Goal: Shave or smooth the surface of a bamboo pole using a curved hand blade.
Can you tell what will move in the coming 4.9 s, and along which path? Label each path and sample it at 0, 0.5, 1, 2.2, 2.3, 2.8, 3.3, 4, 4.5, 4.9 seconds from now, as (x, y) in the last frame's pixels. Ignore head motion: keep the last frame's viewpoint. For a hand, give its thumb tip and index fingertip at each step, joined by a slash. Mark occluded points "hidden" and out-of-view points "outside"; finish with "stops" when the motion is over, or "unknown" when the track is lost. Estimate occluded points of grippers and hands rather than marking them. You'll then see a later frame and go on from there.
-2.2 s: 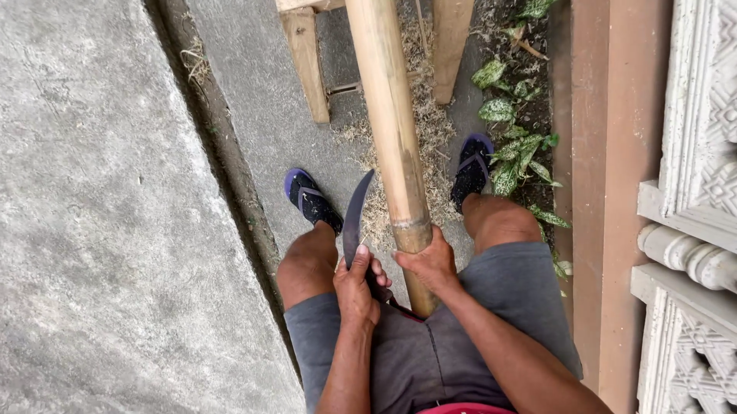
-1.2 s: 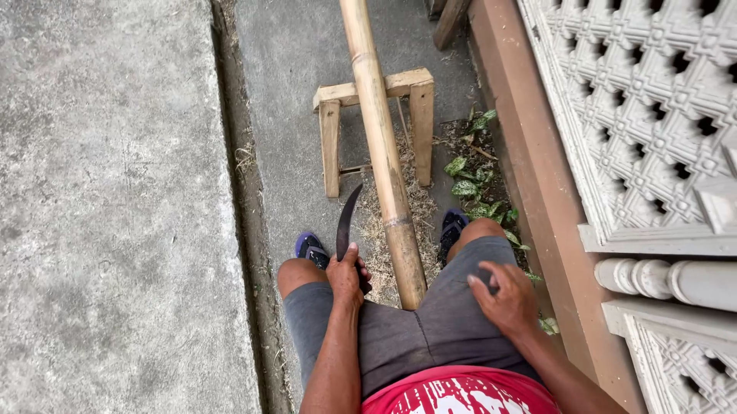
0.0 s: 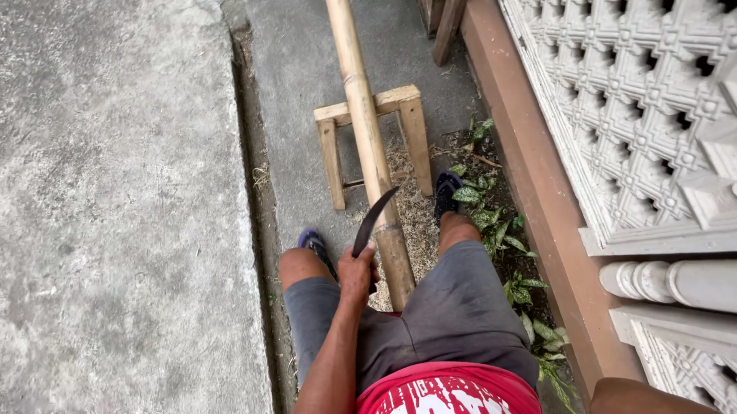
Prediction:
curved hand blade: (364, 232) (362, 249) (362, 250) (363, 250) (363, 250) (361, 247) (362, 246) (372, 189) (360, 150) (365, 164)
left hand: (372, 246)/(371, 256) (369, 265)/(367, 272) (369, 264)/(367, 271) (371, 267)/(370, 271) (370, 268)/(370, 270) (366, 265)/(366, 269) (367, 264)/(368, 272) (364, 195)/(354, 202) (351, 156)/(345, 152) (349, 166)/(349, 170)
right hand: (543, 316)/(520, 300) outside/(542, 401) (485, 371)/(480, 352) (472, 348)/(485, 354) (472, 348)/(486, 354) (472, 351)/(484, 356) (469, 347)/(484, 353) (403, 188)/(400, 189) (388, 139)/(383, 136) (394, 149)/(388, 149)

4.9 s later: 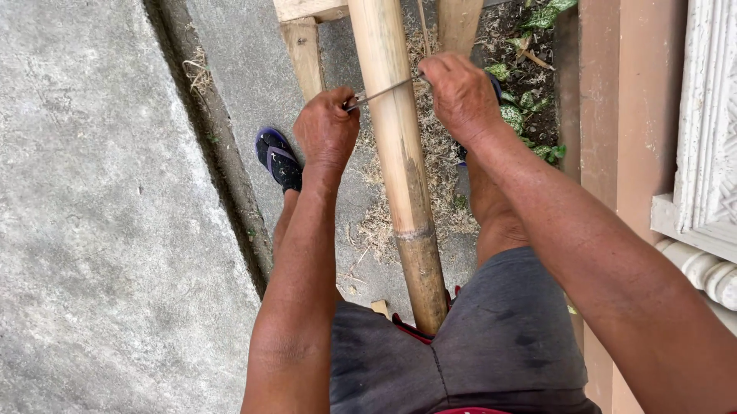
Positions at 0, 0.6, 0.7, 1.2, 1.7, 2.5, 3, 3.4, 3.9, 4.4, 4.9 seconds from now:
curved hand blade: (381, 93) (406, 185) (409, 197) (401, 146) (401, 174) (392, 143) (399, 165) (409, 234) (394, 131) (398, 184) (404, 228)
left hand: (354, 95)/(354, 101) (376, 184)/(379, 187) (376, 193)/(380, 205) (373, 159)/(379, 159) (364, 176)/(371, 190) (361, 154)/(364, 157) (361, 166)/(369, 175) (392, 245)/(389, 232) (368, 144)/(366, 147) (376, 192)/(372, 194) (389, 233)/(386, 226)
right hand: (436, 65)/(426, 64) (457, 164)/(447, 161) (459, 179)/(450, 175) (458, 138)/(445, 132) (457, 160)/(444, 151) (442, 138)/(434, 141) (444, 154)/(440, 152) (452, 222)/(448, 218) (445, 115)/(434, 110) (455, 179)/(441, 171) (450, 224)/(445, 218)

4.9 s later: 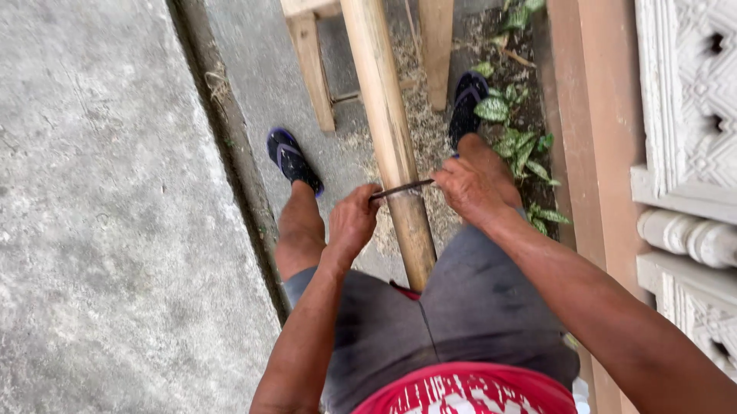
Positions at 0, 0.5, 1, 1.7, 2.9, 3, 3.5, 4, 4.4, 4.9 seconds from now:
curved hand blade: (395, 191) (373, 85) (394, 172) (367, 99) (381, 144) (374, 104) (378, 140) (382, 184) (373, 94) (387, 183)
left hand: (380, 196)/(377, 190) (352, 96)/(351, 98) (371, 178)/(372, 185) (350, 114)/(356, 119) (362, 158)/(365, 155) (352, 123)/(356, 119) (358, 148)/(356, 151) (364, 188)/(362, 184) (349, 106)/(349, 106) (360, 190)/(364, 189)
right hand: (439, 185)/(434, 180) (412, 71)/(413, 69) (437, 157)/(434, 156) (415, 81)/(412, 86) (426, 127)/(420, 129) (410, 81)/(409, 88) (418, 125)/(417, 123) (430, 167)/(424, 168) (422, 70)/(411, 72) (439, 169)/(425, 166)

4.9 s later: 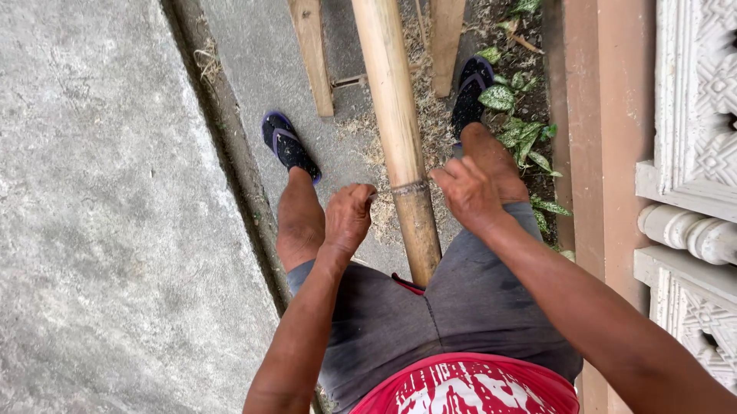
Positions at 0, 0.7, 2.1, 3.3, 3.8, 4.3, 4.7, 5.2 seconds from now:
curved hand blade: (397, 189) (388, 130) (405, 185) (389, 132) (391, 168) (390, 159) (378, 122) (394, 197)
left hand: (370, 195)/(374, 194) (357, 140)/(360, 141) (379, 199)/(379, 197) (360, 148)/(362, 144) (368, 177)/(369, 178) (368, 172)/(369, 172) (352, 135)/(354, 137) (367, 199)/(369, 195)
right hand: (451, 177)/(437, 173) (436, 113)/(424, 112) (451, 163)/(441, 162) (441, 107)/(427, 109) (437, 145)/(431, 142) (441, 144)/(431, 144) (420, 98)/(416, 98) (442, 180)/(435, 176)

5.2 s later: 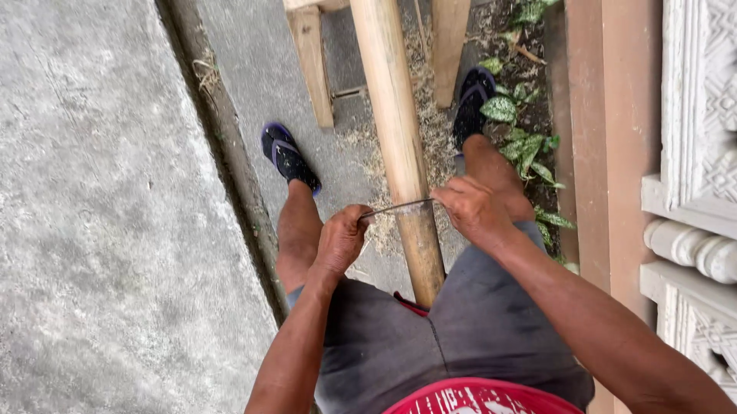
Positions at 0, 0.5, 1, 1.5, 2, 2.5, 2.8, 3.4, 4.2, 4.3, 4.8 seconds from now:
curved hand blade: (393, 207) (363, 46) (385, 174) (382, 110) (388, 158) (390, 105) (390, 150) (394, 133) (364, 72) (371, 100) (395, 175)
left hand: (365, 208)/(367, 204) (336, 61)/(337, 66) (356, 181)/(357, 185) (351, 124)/(352, 125) (362, 170)/(364, 168) (355, 127)/(359, 130) (364, 162)/(365, 161) (356, 150)/(364, 153) (349, 96)/(349, 97) (351, 117)/(352, 122) (367, 188)/(368, 185)
right hand: (441, 191)/(433, 186) (416, 15)/(412, 29) (435, 156)/(424, 152) (422, 80)/(420, 85) (434, 133)/(429, 134) (432, 83)/(429, 90) (435, 121)/(430, 124) (447, 108)/(437, 112) (406, 41)/(405, 47) (412, 63)/(414, 74) (442, 156)/(431, 155)

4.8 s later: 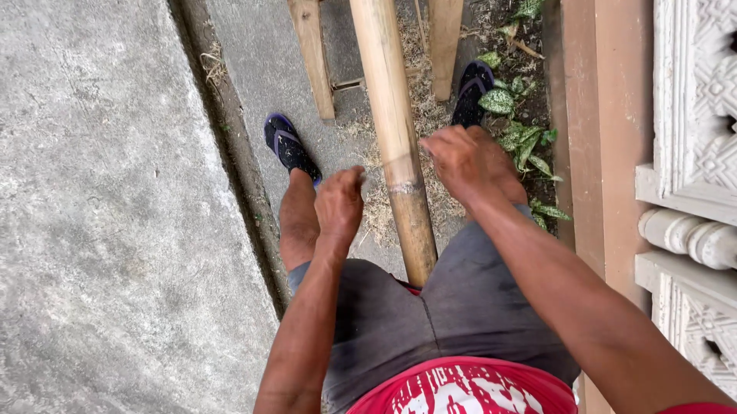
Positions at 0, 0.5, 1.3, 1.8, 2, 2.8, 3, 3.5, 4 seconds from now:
curved hand blade: (388, 162) (391, 176) (394, 179) (391, 161) (393, 182) (315, 191) (303, 188) (302, 168) (312, 199)
bamboo pole: (383, 72) (383, 72) (383, 72) (383, 72) (383, 72) (371, 50) (366, 52) (368, 33) (384, 36)
left hand: (361, 175)/(362, 172) (364, 191)/(365, 183) (374, 194)/(366, 186) (375, 173)/(363, 181) (372, 187)/(363, 189) (318, 210)/(327, 215) (308, 207)/(320, 211) (309, 187)/(319, 190) (330, 220)/(330, 222)
right hand: (434, 144)/(423, 143) (439, 151)/(427, 151) (441, 159)/(435, 156) (434, 142)/(431, 138) (431, 136)/(429, 133) (376, 167)/(415, 114) (362, 84)/(397, 27) (353, 34)/(343, 6) (376, 249)/(374, 249)

